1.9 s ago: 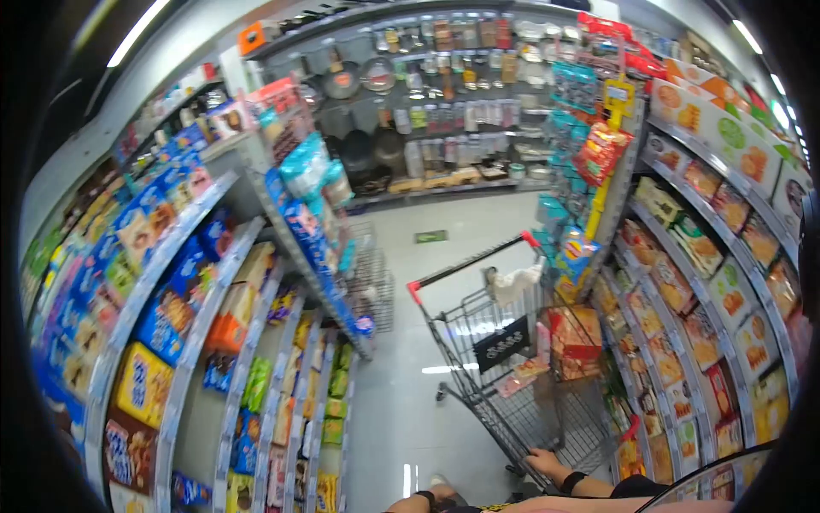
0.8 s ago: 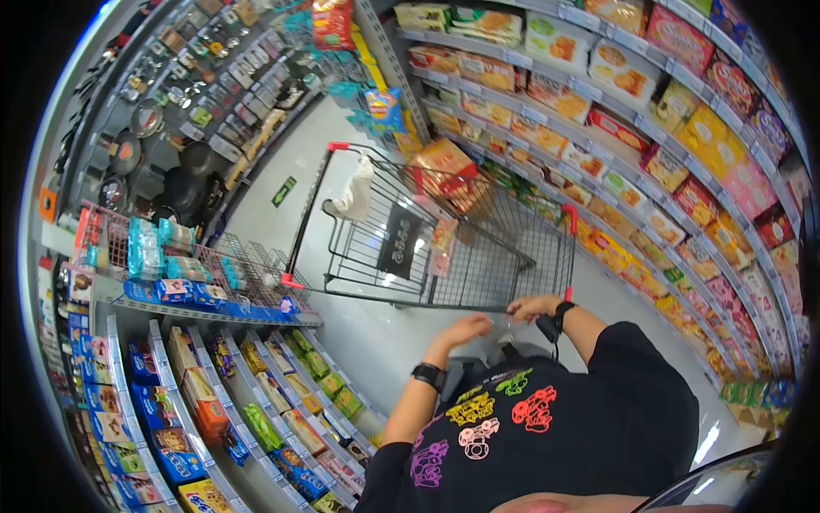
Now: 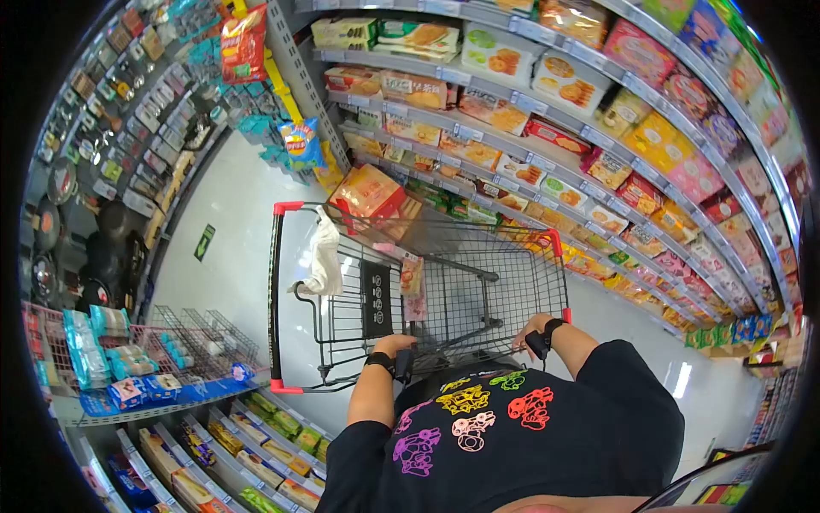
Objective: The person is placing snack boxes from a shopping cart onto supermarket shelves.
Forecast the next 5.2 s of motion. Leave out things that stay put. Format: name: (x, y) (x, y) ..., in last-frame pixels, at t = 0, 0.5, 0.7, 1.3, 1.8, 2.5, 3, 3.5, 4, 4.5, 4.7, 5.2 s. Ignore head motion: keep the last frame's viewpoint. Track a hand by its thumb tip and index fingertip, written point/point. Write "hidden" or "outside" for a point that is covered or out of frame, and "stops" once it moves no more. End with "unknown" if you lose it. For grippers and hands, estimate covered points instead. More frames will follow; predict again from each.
wire shopping cart with red corners: (423, 292) (408, 298) (403, 301) (417, 309) (366, 283) stops
cream Pocky box with lion picture: (411, 276) (411, 276) (411, 276) (411, 276) (415, 282) (419, 292) (429, 321) (418, 309) (498, 371) (528, 496) outside (633, 488)
left hand: (417, 337)/(410, 342) (408, 330)/(406, 336) (394, 310)/(396, 315) (411, 307)/(402, 295) (413, 303)/(406, 289) (418, 322)/(418, 328) (423, 345)/(416, 350) (420, 335)/(415, 333) (483, 395)/(495, 366) (510, 501)/(531, 495) outside (617, 502)/(645, 495)
right hand: (520, 347)/(519, 344) (520, 362)/(520, 356) (514, 369)/(505, 368) (515, 394)/(492, 386) (429, 304)/(436, 298) (420, 295)/(424, 305) (431, 326)/(436, 338) (422, 315)/(426, 322) (517, 370)/(508, 381) (551, 488)/(535, 507) outside (645, 473)/(627, 485)

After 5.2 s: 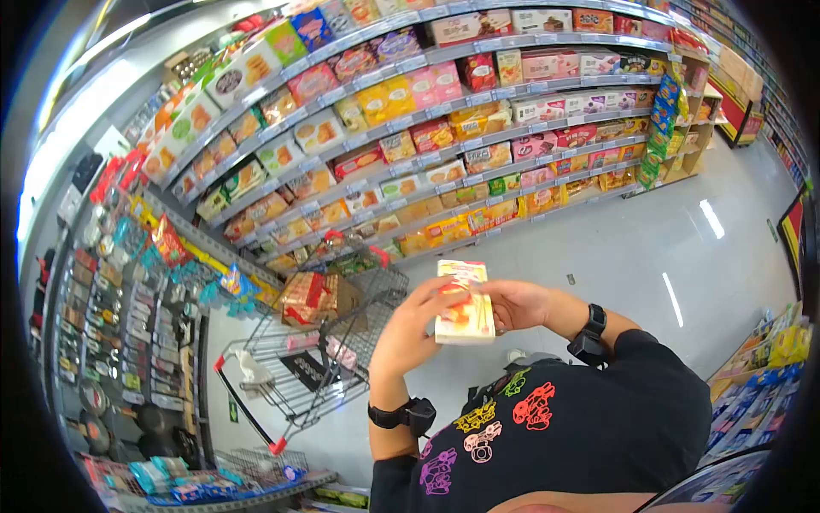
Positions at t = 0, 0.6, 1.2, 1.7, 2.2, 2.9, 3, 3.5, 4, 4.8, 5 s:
cream Pocky box with lion picture: (464, 303) (565, 201) (586, 182) (539, 118) (537, 106) (455, 70) (429, 55) (371, 26) (343, 1) (355, 5) (359, 4)
left hand: (450, 328)/(466, 295) (551, 193)/(544, 167) (573, 181)/(575, 160) (529, 124)/(527, 103) (531, 106)/(524, 93) (451, 74)/(435, 60) (427, 62)/(409, 46) (359, 33)/(350, 22) (355, 23)/(335, 8) stops
right hand: (477, 283)/(468, 308) (584, 181)/(561, 182) (600, 170)/(591, 168) (545, 121)/(543, 120) (541, 97)/(537, 99) (457, 55)/(449, 57) (433, 41)/(423, 39) (369, 8)/(367, 8) outside outside outside

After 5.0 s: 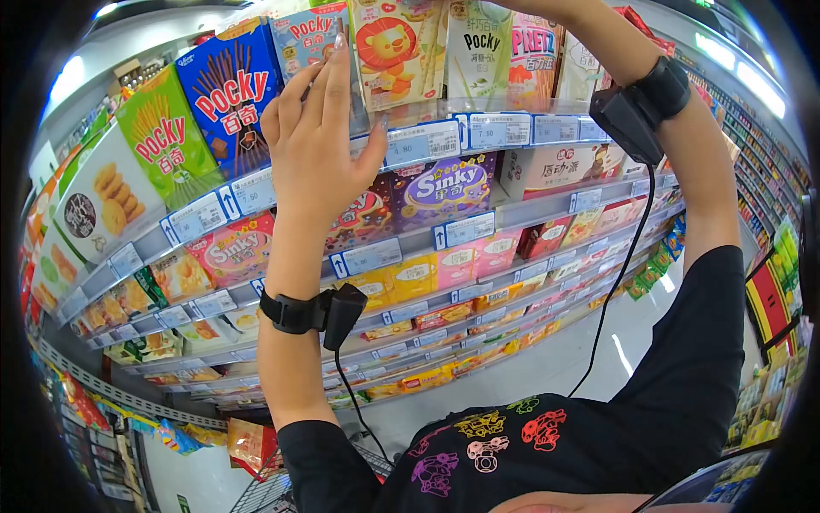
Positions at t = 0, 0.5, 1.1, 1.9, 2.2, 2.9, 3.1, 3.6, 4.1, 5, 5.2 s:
cream Pocky box with lion picture: (397, 46) (401, 44) (403, 46) (400, 54) (402, 58) (406, 58) (408, 59) (415, 62) (413, 63) (501, 95) (501, 95)
left hand: (370, 125)/(348, 48) (376, 128)/(362, 54) (379, 129)/(360, 59) (374, 131)/(380, 70) (376, 128)/(377, 69) (376, 129)/(379, 64) (377, 130)/(383, 65) (381, 133)/(378, 64) (369, 128)/(367, 67) outside outside
right hand: outside outside (426, 11)/outside (421, 16)/(402, 3) (418, 21)/outside (424, 22)/(408, 4) (426, 20)/(413, 3) (434, 22)/outside (415, 9)/outside (523, 415)/(521, 416) (538, 422)/(537, 424)

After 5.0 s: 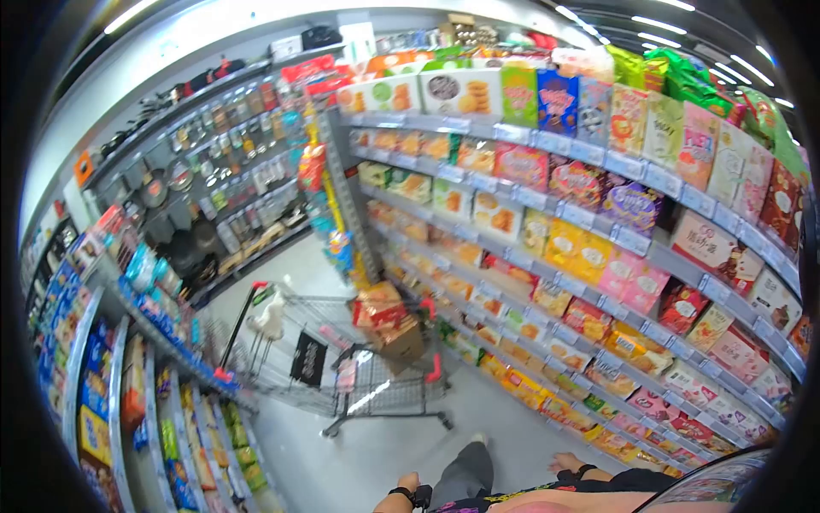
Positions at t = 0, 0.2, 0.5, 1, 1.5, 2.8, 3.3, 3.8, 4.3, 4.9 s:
left hand: (419, 478)/(419, 479) outside outside outside (322, 474)/(329, 476) (317, 367)/(323, 374) (318, 333)/(325, 338) (316, 327)/(320, 333) (318, 326)/(329, 331) (315, 322)/(324, 326)
right hand: (547, 456)/(544, 458) (542, 484)/(539, 487) (479, 477)/(483, 479) outside/(320, 512) (384, 406)/(387, 405) (416, 392)/(421, 391) (334, 336)/(339, 338) (322, 325)/(333, 327) (324, 333)/(333, 327) (321, 333)/(333, 328)

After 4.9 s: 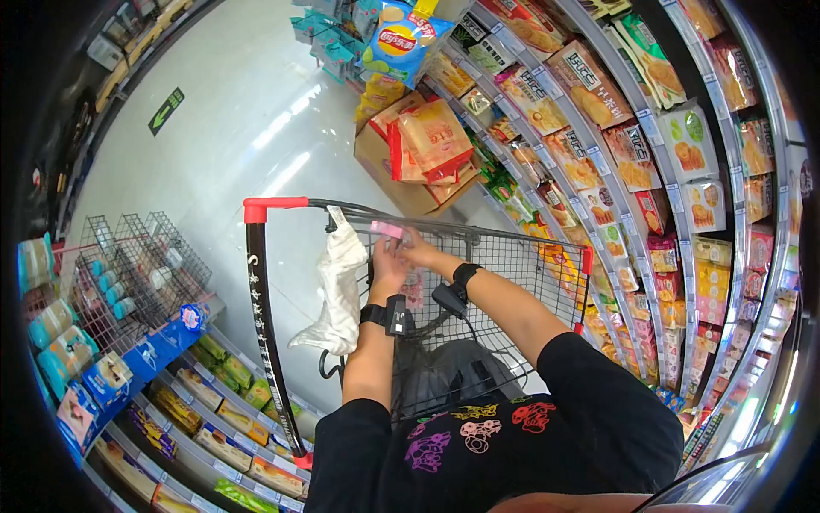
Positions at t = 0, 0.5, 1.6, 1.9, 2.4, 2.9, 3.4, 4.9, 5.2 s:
pink snack box: (387, 231) (405, 236) (449, 263) (504, 298) (606, 399) (564, 477) (531, 512) outside (550, 505)
left hand: (383, 235)/(390, 229) (398, 239)/(408, 235) (449, 288)/(455, 292) (518, 336)/(516, 333) (628, 450)/(630, 445) outside outside outside outside
right hand: (395, 252)/(401, 225) (418, 249)/(421, 232) (481, 290)/(475, 292) (544, 347)/(537, 340) (637, 422)/(640, 405) (582, 498)/(582, 493) outside outside outside

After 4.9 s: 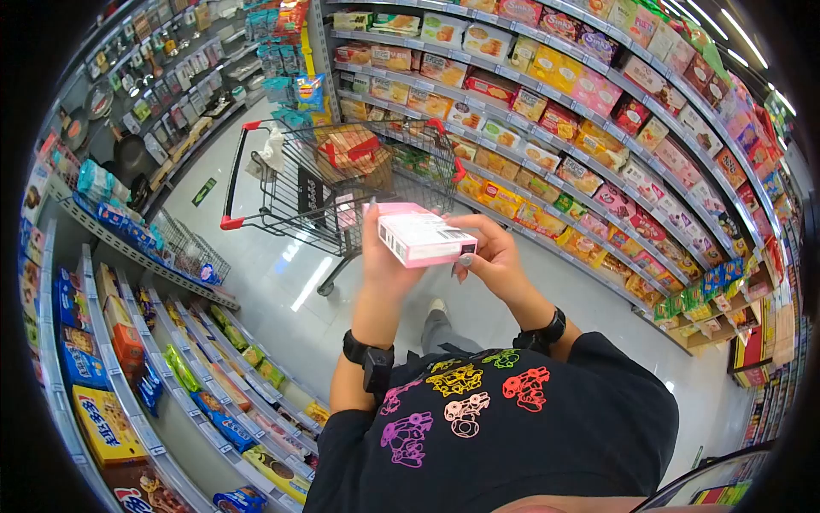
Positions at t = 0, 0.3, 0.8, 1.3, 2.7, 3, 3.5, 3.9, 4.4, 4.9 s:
pink snack box: (424, 236) (439, 238) (458, 224) (499, 231) (534, 140) (557, 148) (604, 171) (663, 217) (685, 215) (684, 212)
left hand: (368, 207)/(418, 205) (392, 213)/(445, 213) (431, 216)/(457, 215) (481, 213)/(500, 214) (527, 142)/(529, 149) (552, 145)/(554, 154) (602, 174)/(604, 186) (653, 229)/(653, 244) (674, 204)/(674, 222) (669, 204)/(666, 211)
right hand: (460, 260)/(449, 222) (466, 265)/(463, 232) (471, 275)/(482, 216) (485, 278)/(525, 201) (530, 142)/(560, 119) (555, 145)/(588, 133) (602, 164)/(634, 162) (665, 199)/(696, 203) (682, 202)/(707, 210) (686, 209)/(708, 204)

